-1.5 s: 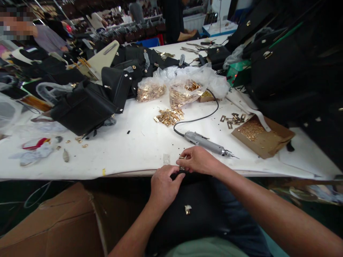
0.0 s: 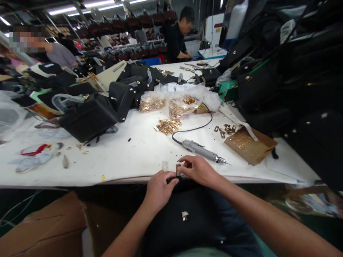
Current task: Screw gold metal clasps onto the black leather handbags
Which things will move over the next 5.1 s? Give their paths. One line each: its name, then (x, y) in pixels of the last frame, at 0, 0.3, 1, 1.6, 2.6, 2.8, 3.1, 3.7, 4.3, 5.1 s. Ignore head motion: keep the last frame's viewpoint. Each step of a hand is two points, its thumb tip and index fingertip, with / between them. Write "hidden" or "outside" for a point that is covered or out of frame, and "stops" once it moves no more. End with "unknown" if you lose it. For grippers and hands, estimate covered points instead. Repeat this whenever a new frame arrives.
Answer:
black leather handbag: (183, 216) (181, 221) (182, 224) (185, 215) (184, 186) (182, 181) (177, 179) (186, 189) (182, 211) (180, 211)
gray electric screwdriver: (202, 151) (202, 151) (202, 151) (202, 151) (194, 149) (193, 149) (193, 149) (198, 151) (215, 131) (213, 133)
gold metal clasp: (178, 170) (176, 167) (174, 166) (174, 163) (173, 166) (173, 167) (175, 167) (173, 169) (174, 164) (173, 163)
left hand: (175, 180)/(178, 178) (174, 176)/(176, 176) (174, 173)/(173, 174) (172, 176)/(176, 169) (178, 185)/(175, 174) (180, 184)/(173, 174) (179, 179)/(175, 174) (179, 186)/(176, 174) (175, 178)/(177, 170) (176, 177)/(176, 170)
right hand: (180, 170)/(179, 167) (191, 188)/(185, 180) (189, 177)/(183, 176) (187, 175)/(185, 172) (189, 150)/(193, 147) (188, 152)/(192, 147) (197, 157)/(188, 151) (200, 156)/(202, 150) (196, 132)/(201, 137) (195, 135)/(199, 141)

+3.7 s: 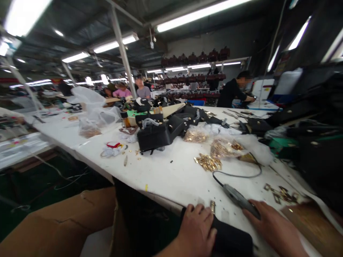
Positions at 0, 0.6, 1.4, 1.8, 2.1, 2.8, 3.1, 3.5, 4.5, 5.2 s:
black leather handbag: (226, 241) outside outside outside outside outside outside outside outside outside
gray electric screwdriver: (241, 201) (273, 184) (267, 185) (257, 187) (245, 190) (245, 189) (245, 190) (244, 190) (238, 183) (224, 180)
gold metal clasp: (213, 207) (215, 201) stops
left hand: (218, 231)/(215, 215) (216, 219)/(217, 210) (216, 218)/(217, 210) (225, 228)/(216, 210) (222, 224)/(216, 212) (217, 218)/(216, 212) (217, 218)/(216, 212) (219, 220)/(216, 213) (218, 221)/(216, 211) (218, 223)/(216, 211)
right hand: (246, 208)/(248, 201) (252, 177)/(256, 185) (247, 179)/(250, 188) (243, 179)/(246, 188) (233, 180)/(236, 190) (232, 180)/(235, 191) (232, 180)/(234, 192) (231, 182)/(233, 193) (219, 178)/(222, 188) (208, 182)/(212, 191)

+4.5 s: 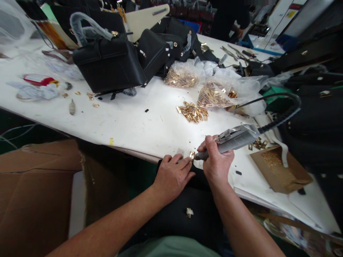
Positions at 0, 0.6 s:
gray electric screwdriver: (229, 141) (211, 137)
right hand: (207, 137)/(208, 146) (190, 140)/(194, 150)

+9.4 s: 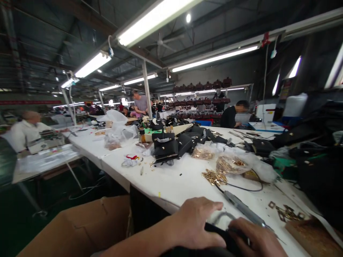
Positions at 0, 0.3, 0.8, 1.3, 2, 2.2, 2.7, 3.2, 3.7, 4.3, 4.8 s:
black leather handbag: (217, 241) (228, 253) (231, 255) (233, 247) (226, 232) (224, 225) (218, 238) (226, 252) stops
gold metal clasp: hidden hidden hidden hidden hidden hidden (222, 199) (227, 205) (229, 208) (229, 210) (229, 210)
left hand: (223, 240)/(219, 206) (227, 230)/(233, 233) (228, 220)/(234, 224) (224, 218)/(217, 225) (217, 223)/(217, 222) (215, 213)/(218, 214) (218, 204)/(220, 209) (225, 209)/(228, 210) (228, 209)/(232, 212) (228, 210)/(231, 214) (228, 210)/(229, 215)

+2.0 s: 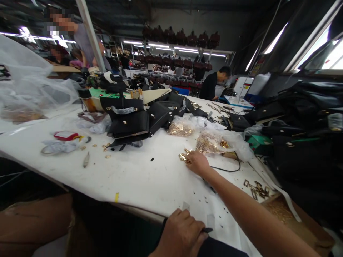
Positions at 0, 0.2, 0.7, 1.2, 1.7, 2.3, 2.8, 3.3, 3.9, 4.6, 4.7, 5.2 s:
black leather handbag: (214, 249) (215, 243) outside outside outside outside outside outside outside outside outside outside
gold metal clasp: hidden hidden (213, 208) (223, 220) (223, 220) (223, 224) (224, 224) (223, 223) (225, 226) (223, 224) (220, 223) (212, 216)
left hand: (203, 235)/(202, 232) (201, 225)/(205, 222) (208, 216)/(209, 218) (217, 222)/(219, 220) (222, 223)/(225, 223) (222, 225)/(224, 227) (221, 224)/(222, 228) (220, 221)/(221, 226) (225, 222)/(224, 229) (223, 234)/(227, 223) (218, 233)/(223, 219) (211, 224)/(210, 228)
right hand: (188, 163)/(185, 159) (186, 158)/(186, 160) (216, 204)/(212, 205) (228, 225)/(219, 219) (228, 223)/(219, 216) (228, 225)/(219, 220) (229, 225)/(219, 220) (228, 224)/(219, 218) (228, 224)/(220, 220) (224, 218)/(218, 214) (221, 217)/(216, 214) (213, 208)/(208, 206)

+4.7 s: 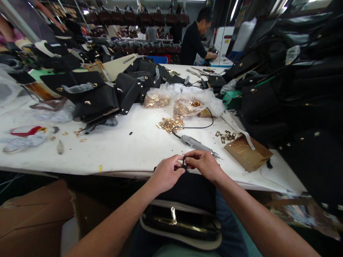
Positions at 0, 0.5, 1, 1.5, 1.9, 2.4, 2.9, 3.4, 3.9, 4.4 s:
black leather handbag: (183, 203) (182, 199) (182, 197) (183, 194) (182, 197) (182, 197) (182, 198) (190, 183) (190, 177) (191, 183)
left hand: (184, 171)/(188, 162) (182, 168)/(181, 170) (181, 174)/(185, 167) (180, 174)/(184, 168) (180, 174)/(184, 168) (179, 174)/(184, 167) (179, 173)/(184, 167) (175, 171)/(184, 162) stops
right hand: (185, 160)/(183, 159) (184, 158)/(182, 158) (186, 161)/(184, 160) (187, 163)/(185, 159) (185, 163)/(184, 163) (188, 164)/(184, 163) (188, 163)/(184, 158) (186, 162)/(182, 159) (214, 134)/(212, 133) (218, 136)/(218, 134)

